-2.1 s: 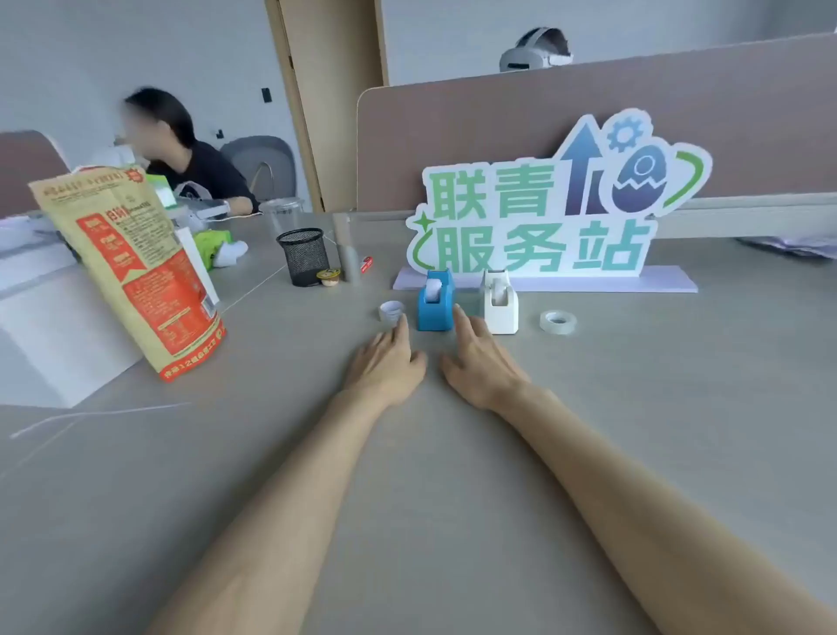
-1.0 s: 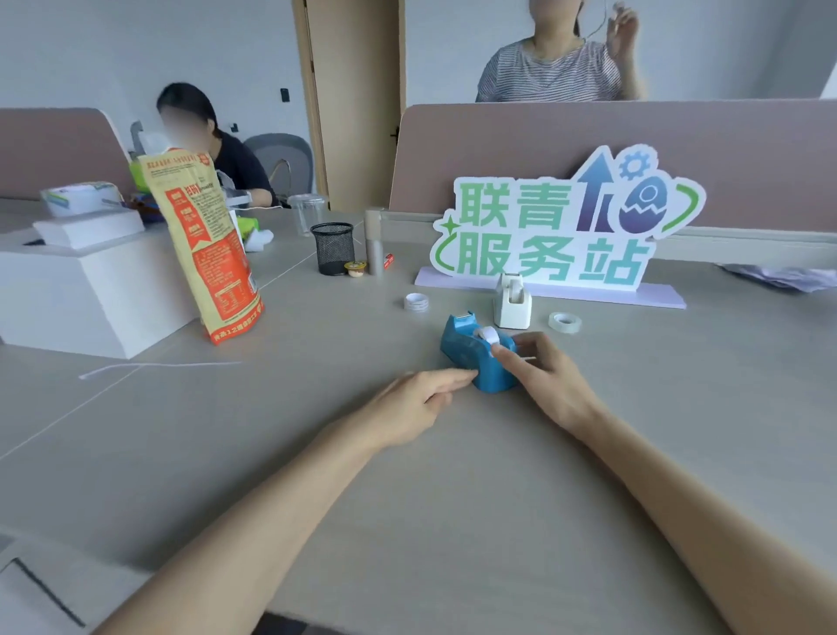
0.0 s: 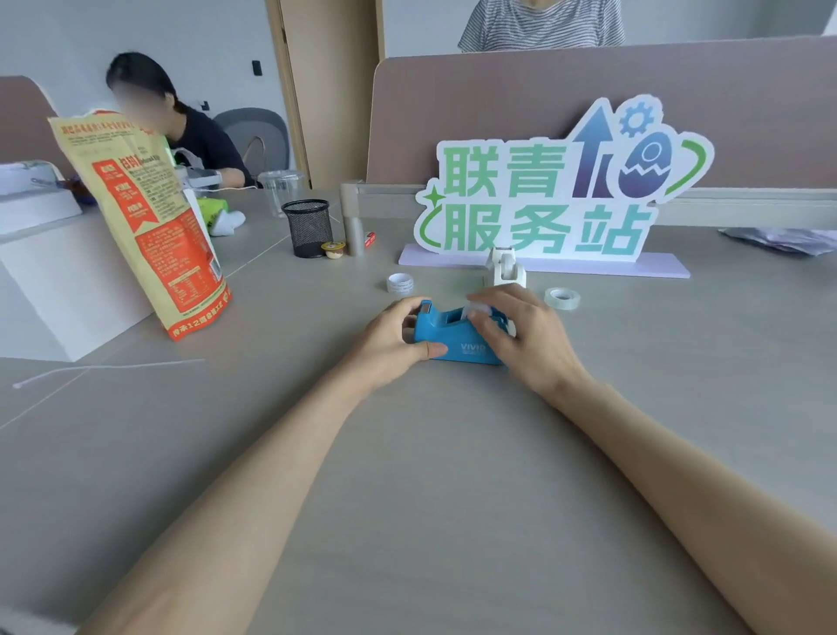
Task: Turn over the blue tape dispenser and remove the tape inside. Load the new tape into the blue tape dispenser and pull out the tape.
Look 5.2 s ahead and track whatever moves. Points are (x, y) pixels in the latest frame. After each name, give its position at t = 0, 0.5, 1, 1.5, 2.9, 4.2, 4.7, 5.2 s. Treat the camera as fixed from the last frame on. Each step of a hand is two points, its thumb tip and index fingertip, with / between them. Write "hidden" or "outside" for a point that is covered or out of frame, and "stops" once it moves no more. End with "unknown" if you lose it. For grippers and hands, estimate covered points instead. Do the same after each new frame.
blue tape dispenser: (462, 336) (464, 338) (464, 329) (463, 316) stops
thin whitish tape roll: (476, 313) (474, 311) (493, 282) (476, 355) (481, 357) hidden (485, 361) (485, 361)
small white tape spindle: hidden hidden (493, 284) (476, 360) (423, 380) (435, 354) (459, 331) (502, 338)
clear tape roll with printed core: (400, 283) (400, 283) (400, 283) (400, 283) (400, 283) (398, 292) (386, 289) (459, 328)
left hand: (444, 348)/(435, 303) (443, 346)/(432, 306) (446, 338)/(433, 300) (468, 367)/(462, 323) (445, 394)/(438, 360) (399, 294)/(392, 292) (385, 287)/(396, 300) (449, 319)/(473, 327)
right hand: (475, 311)/(468, 301) (505, 303)/(478, 307) (519, 282)/(492, 264) (489, 349)/(489, 348) (489, 367)/(475, 358) (432, 358)/(433, 344) (464, 344)/(453, 328) (494, 345)/(499, 330)

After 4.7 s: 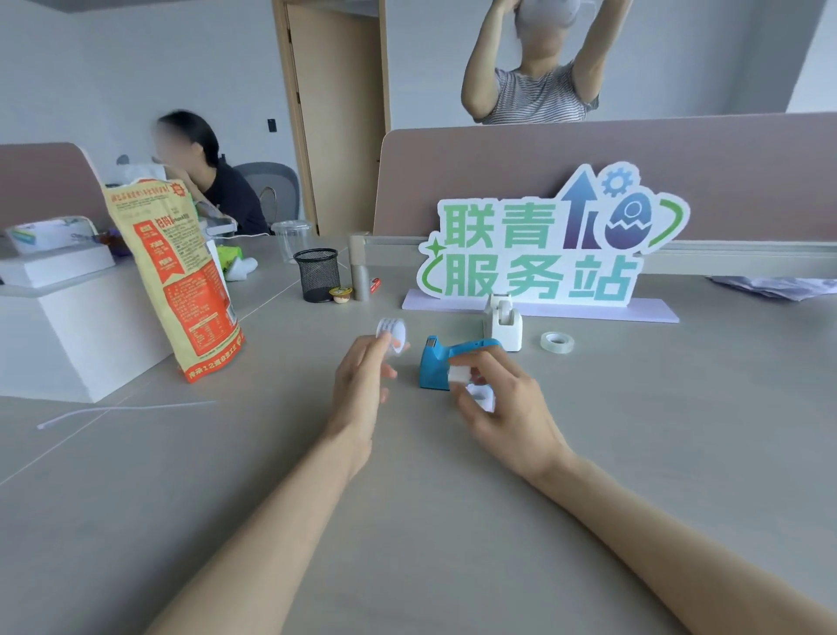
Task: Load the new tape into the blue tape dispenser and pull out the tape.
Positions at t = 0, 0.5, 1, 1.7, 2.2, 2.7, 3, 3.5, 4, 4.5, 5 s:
small white tape spindle: (459, 374) (498, 381) (490, 387) (492, 381) (483, 382) (493, 378) (490, 381) (493, 389) (486, 381) (485, 367) (485, 354)
clear tape roll with printed core: (391, 335) (459, 371) (478, 385) (481, 376) (478, 378) (494, 378) (489, 381) (492, 390) (483, 387) stops
left hand: (390, 333)/(401, 345) (449, 363)/(472, 371) (468, 388)/(482, 383) (480, 391)/(491, 374) (483, 390)/(489, 378) (460, 378)/(485, 347) (458, 380)/(483, 352) (464, 377)/(473, 379) (452, 374)/(461, 381) (443, 368)/(455, 377) (457, 380)/(443, 377)
right hand: (463, 387)/(453, 371) (491, 388)/(496, 374) (489, 392)/(496, 381) (489, 391)/(497, 380) (492, 387)/(497, 363) (499, 377)/(497, 369) (496, 379)/(498, 369) (496, 388)/(493, 376) (477, 412)/(483, 379) (482, 392)/(484, 378) (485, 391)/(486, 372)

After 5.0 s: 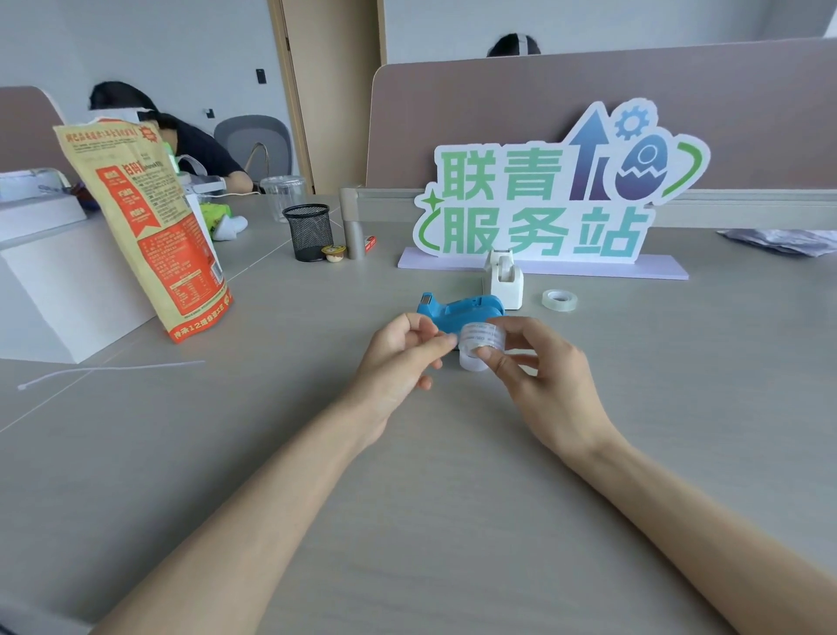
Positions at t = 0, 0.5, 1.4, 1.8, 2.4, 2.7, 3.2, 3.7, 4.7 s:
blue tape dispenser: (460, 316) (460, 316) (460, 316) (460, 316) (460, 317) (461, 318) (446, 317) stops
clear tape roll with printed core: (481, 339) (482, 293) (473, 297) (476, 302) (473, 301) stops
left hand: (452, 337)/(437, 333) (447, 285)/(442, 275) (446, 289)/(445, 281) (454, 296)/(456, 292) (447, 296)/(446, 280) (448, 295)/(446, 278) (434, 283)/(424, 272) (428, 280)/(418, 267) (391, 287)/(382, 280)
right hand: (481, 348)/(483, 328) (497, 296)/(492, 282) (490, 295)/(482, 289) (491, 302)/(484, 284) (492, 307)/(475, 293) (487, 312)/(472, 292) (478, 320)/(468, 286) stops

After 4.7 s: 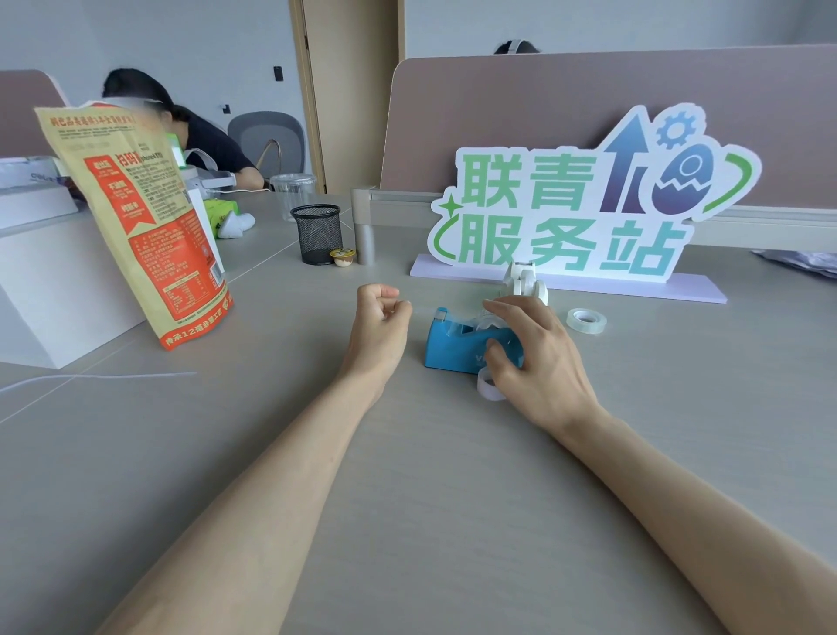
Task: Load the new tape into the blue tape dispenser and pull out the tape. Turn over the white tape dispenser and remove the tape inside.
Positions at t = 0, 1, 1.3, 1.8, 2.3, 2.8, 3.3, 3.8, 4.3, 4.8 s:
blue tape dispenser: (471, 347) (470, 346) (470, 346) (466, 338) (468, 339) (463, 331) (446, 296) (447, 290) stops
thin whitish tape roll: (492, 384) (492, 384) (492, 384) (492, 384) (492, 384) (492, 384) (492, 384) (492, 384) (493, 390) (427, 334)
clear tape roll with printed core: (490, 325) (491, 324) (491, 321) (482, 316) (470, 320) (462, 310) (448, 279) (448, 272) stops
left hand: (404, 300)/(394, 291) (421, 329)/(418, 308) (420, 349)/(427, 321) (437, 332)/(414, 328) (468, 332)/(446, 339) (460, 341)/(440, 324) (445, 303)/(428, 310) (437, 307)/(418, 298) (501, 396)/(486, 370) (431, 337)/(418, 337)
right hand: (498, 345)/(487, 306) (498, 346)/(488, 307) (497, 345)/(492, 302) (499, 317)/(505, 304) (508, 344)/(495, 309) (490, 335)/(477, 317) (461, 282)/(458, 270) (463, 294)/(463, 287) (516, 346)/(504, 352) (494, 373)/(494, 360)

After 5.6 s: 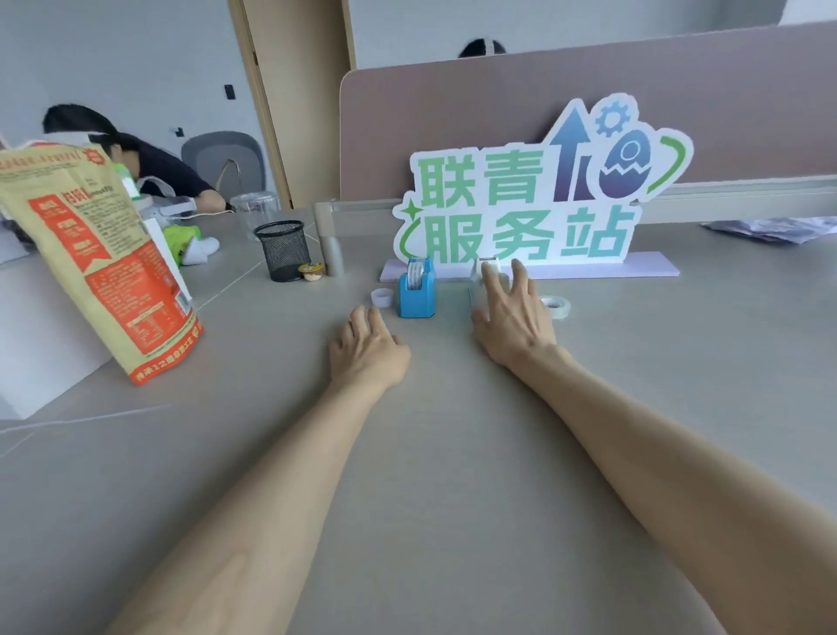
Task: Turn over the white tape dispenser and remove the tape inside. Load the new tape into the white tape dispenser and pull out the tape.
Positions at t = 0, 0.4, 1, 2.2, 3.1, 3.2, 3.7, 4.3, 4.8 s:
white tape dispenser: (493, 288) (495, 291) (496, 337) (474, 375) (481, 343) (485, 339) stops
thin translucent tape roll: hidden hidden (505, 320) (487, 350) (519, 355) (509, 374) (515, 376) (520, 373) (520, 380)
small white tape spindle: hidden hidden hidden hidden (515, 353) (506, 372) (511, 375) (515, 373) (517, 385)
left hand: (386, 334)/(372, 312) (398, 364)/(399, 348) (399, 361)/(396, 346) (466, 384)/(440, 336) (473, 354)/(445, 314) (476, 352)/(446, 311) (484, 367)/(503, 336) (513, 380)/(497, 376) (517, 389)/(498, 388)
right hand: (484, 310)/(489, 269) (478, 314)/(469, 271) (510, 363)/(491, 344) (500, 339)/(481, 339) (535, 369)/(527, 362) (527, 386)/(520, 376) (532, 379)/(538, 385) (529, 377)/(530, 364) (530, 383)/(518, 364)

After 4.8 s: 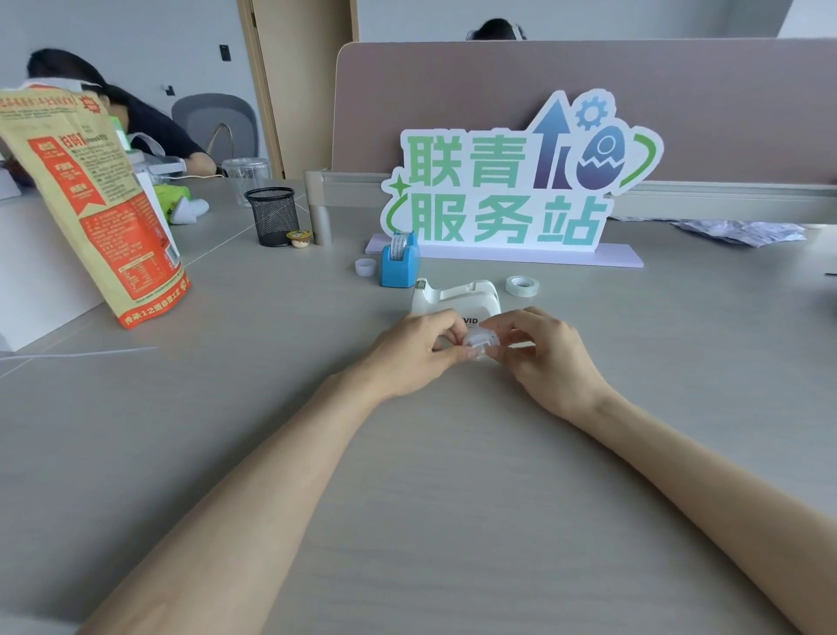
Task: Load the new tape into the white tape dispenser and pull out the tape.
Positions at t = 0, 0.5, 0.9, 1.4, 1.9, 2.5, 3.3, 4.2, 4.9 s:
thin translucent tape roll: (480, 340) (484, 346) (485, 342) (497, 341) (512, 351) stops
small white tape spindle: (479, 347) (483, 347) (480, 342) (477, 340) (478, 339) (481, 337) (453, 323) (488, 324) (487, 322)
clear greenish tape roll: (522, 285) (522, 285) (522, 285) (522, 285) (522, 285) (517, 297) (512, 312) (499, 320) (497, 319)
left hand: (478, 350)/(461, 349) (484, 343)/(466, 349) (485, 337)/(476, 337) (482, 349)/(478, 334) (465, 338)/(475, 329) (465, 333)/(479, 328) (481, 327)/(472, 319) (501, 332)/(488, 327) (499, 330)/(487, 323)
right hand: (491, 346)/(482, 329) (488, 344)/(477, 336) (484, 333)/(476, 330) (507, 332)/(499, 327) (522, 337)/(515, 338) (523, 304)/(523, 288) (521, 311)/(520, 320) (508, 326)/(508, 326) (504, 330)/(505, 326)

